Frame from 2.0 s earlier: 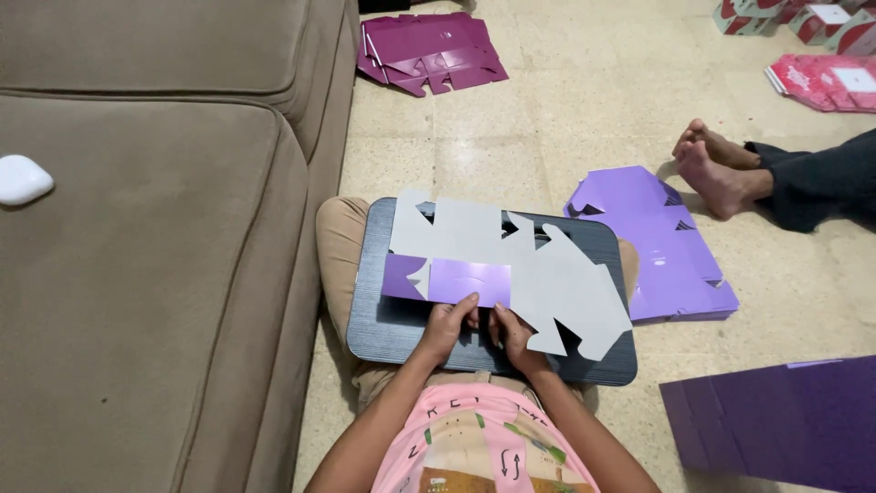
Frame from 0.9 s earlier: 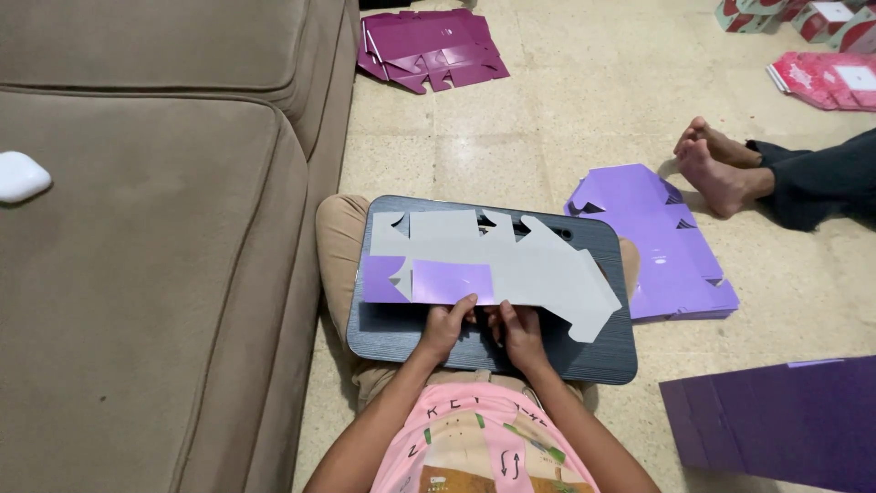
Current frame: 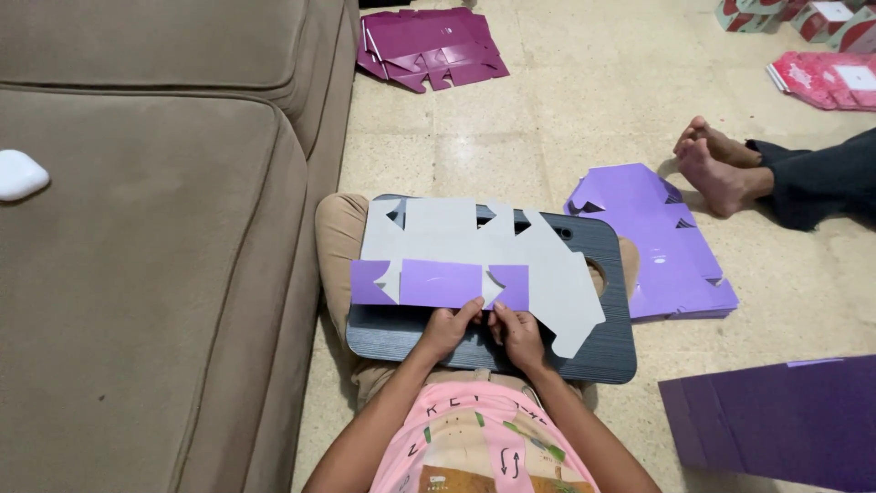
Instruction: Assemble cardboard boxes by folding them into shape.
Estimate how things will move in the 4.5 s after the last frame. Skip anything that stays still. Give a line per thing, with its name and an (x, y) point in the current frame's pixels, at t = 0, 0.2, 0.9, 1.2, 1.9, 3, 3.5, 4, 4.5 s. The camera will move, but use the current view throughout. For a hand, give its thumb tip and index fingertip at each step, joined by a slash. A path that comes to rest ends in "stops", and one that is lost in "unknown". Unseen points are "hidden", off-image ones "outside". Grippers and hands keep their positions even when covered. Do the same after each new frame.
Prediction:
purple and grey cardboard box blank: (482, 263) (482, 261) (477, 260) (473, 260) (459, 253) (461, 249) (455, 244) (444, 241) (445, 237)
left hand: (482, 301)/(483, 311) (491, 305)/(492, 314) (493, 300)/(494, 312) (478, 297)/(480, 310) (469, 286)/(475, 302) (499, 306)/(500, 312) (486, 294)/(488, 309) (477, 294)/(478, 307) (473, 291)/(475, 300)

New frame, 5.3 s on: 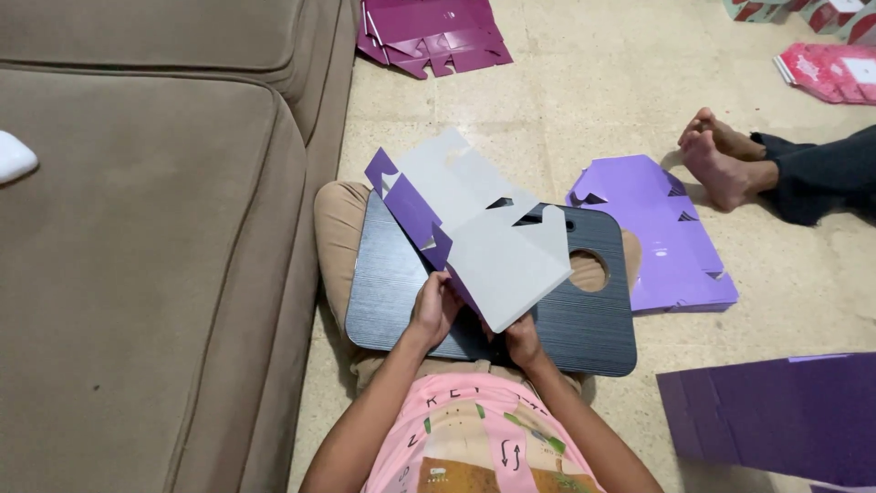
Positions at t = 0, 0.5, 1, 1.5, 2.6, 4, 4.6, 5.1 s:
purple and grey cardboard box blank: (469, 223) (470, 224) (508, 229) (520, 236) (521, 233) (506, 230) (501, 229) (522, 230)
left hand: (448, 274)/(457, 275) (445, 261)/(471, 258) (500, 299)/(494, 296) (490, 295)/(487, 306) (474, 277)/(471, 296) (479, 278)/(486, 303) (475, 276)/(476, 299) (468, 277)/(468, 263)
right hand: (472, 323)/(488, 302) (509, 295)/(496, 324) (509, 289)/(497, 323) (506, 293)/(498, 320) (512, 289)/(507, 313) (510, 289)/(509, 314) (502, 295)/(503, 323) (496, 300)/(490, 317)

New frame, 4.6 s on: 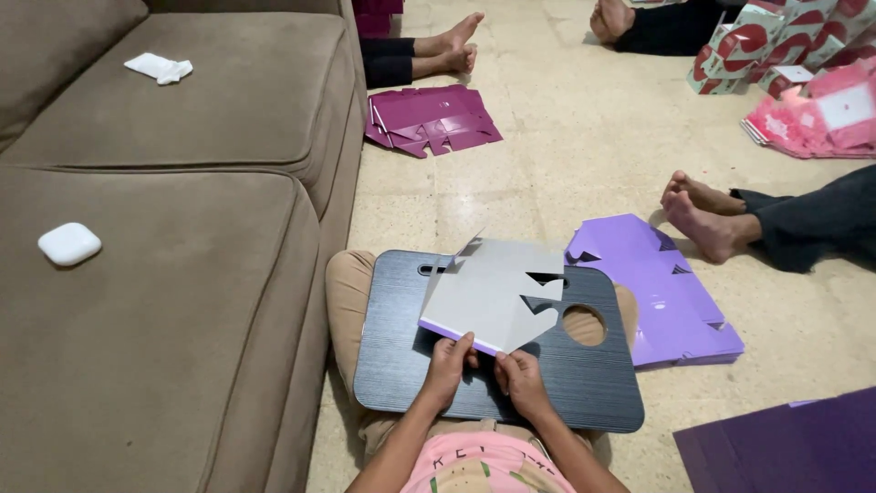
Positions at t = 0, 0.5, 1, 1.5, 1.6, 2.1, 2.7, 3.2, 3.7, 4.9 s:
purple and grey cardboard box blank: (493, 288) (512, 288) (541, 302) (553, 321) (556, 325) (570, 334) (566, 341) (559, 339) (549, 338) (527, 324)
left hand: (470, 334)/(473, 356) (464, 334)/(464, 321) (464, 346)/(463, 339) (495, 357)/(492, 352) (493, 353)/(492, 351) (490, 352)/(483, 364) (485, 346)/(483, 368) (485, 341)/(486, 365) (477, 338)/(482, 361) (467, 335)/(468, 354)

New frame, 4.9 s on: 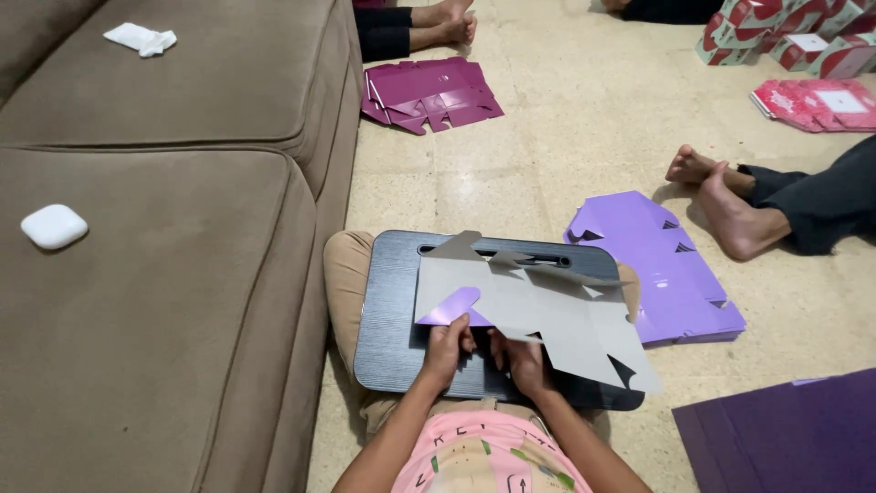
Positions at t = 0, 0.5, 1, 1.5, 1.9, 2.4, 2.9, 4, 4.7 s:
purple and grey cardboard box blank: (528, 304) (521, 304) (514, 303) (504, 299) (502, 300) (493, 294) (491, 296) (477, 294) (468, 296)
left hand: (467, 315)/(468, 334) (492, 332)/(491, 351) (483, 330)/(482, 347) (478, 323)/(479, 342) (486, 326)/(487, 347) (475, 324)/(477, 342) (490, 332)/(486, 357) (482, 330)/(480, 349) (481, 335)/(479, 354)

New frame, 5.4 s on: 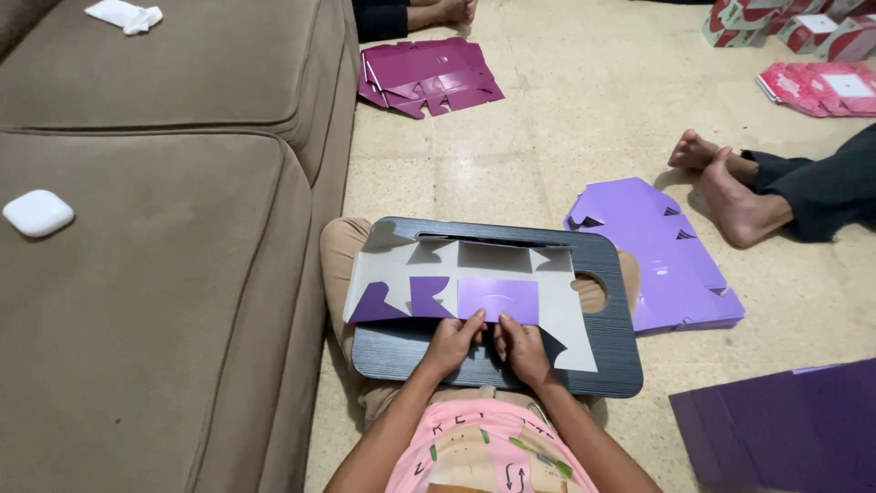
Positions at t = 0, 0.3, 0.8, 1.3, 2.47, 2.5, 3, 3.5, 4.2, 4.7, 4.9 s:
purple and grey cardboard box blank: (463, 277) (460, 278) (450, 279) (444, 278) (431, 278) stops
right hand: (502, 312)/(495, 339) (499, 314)/(493, 340) (499, 313)/(492, 339) (502, 312)/(492, 335) (510, 313)/(505, 338) (511, 313)/(505, 338) (515, 308)/(507, 334) (525, 305)/(512, 330) (532, 305)/(522, 332) stops

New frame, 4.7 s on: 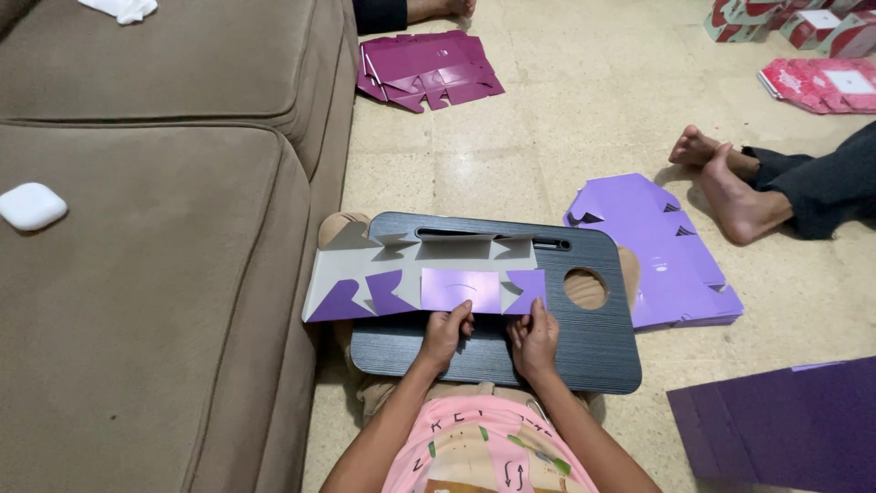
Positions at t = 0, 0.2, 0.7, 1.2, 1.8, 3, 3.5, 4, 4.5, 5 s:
purple and grey cardboard box blank: (423, 271) (424, 270) (424, 269) (424, 270) (422, 269) (465, 287) (475, 291) (479, 298) (468, 307) (478, 213)
left hand: (469, 301)/(472, 320) (469, 301)/(472, 319) (470, 301)/(473, 319) (470, 301)/(472, 319) (471, 298)/(478, 326) (476, 275)/(480, 267) (504, 260)/(517, 258) (507, 272)/(520, 235) (512, 293)/(522, 249) (510, 255)/(514, 236)
right hand: (539, 297)/(523, 323) (537, 296)/(522, 323) (542, 296)/(523, 322) (541, 296)/(520, 321) (539, 294)/(526, 321) (581, 287)/(580, 271) (563, 258)/(585, 230) (545, 270)/(555, 240) (534, 292)/(520, 274) (545, 281)/(540, 279)

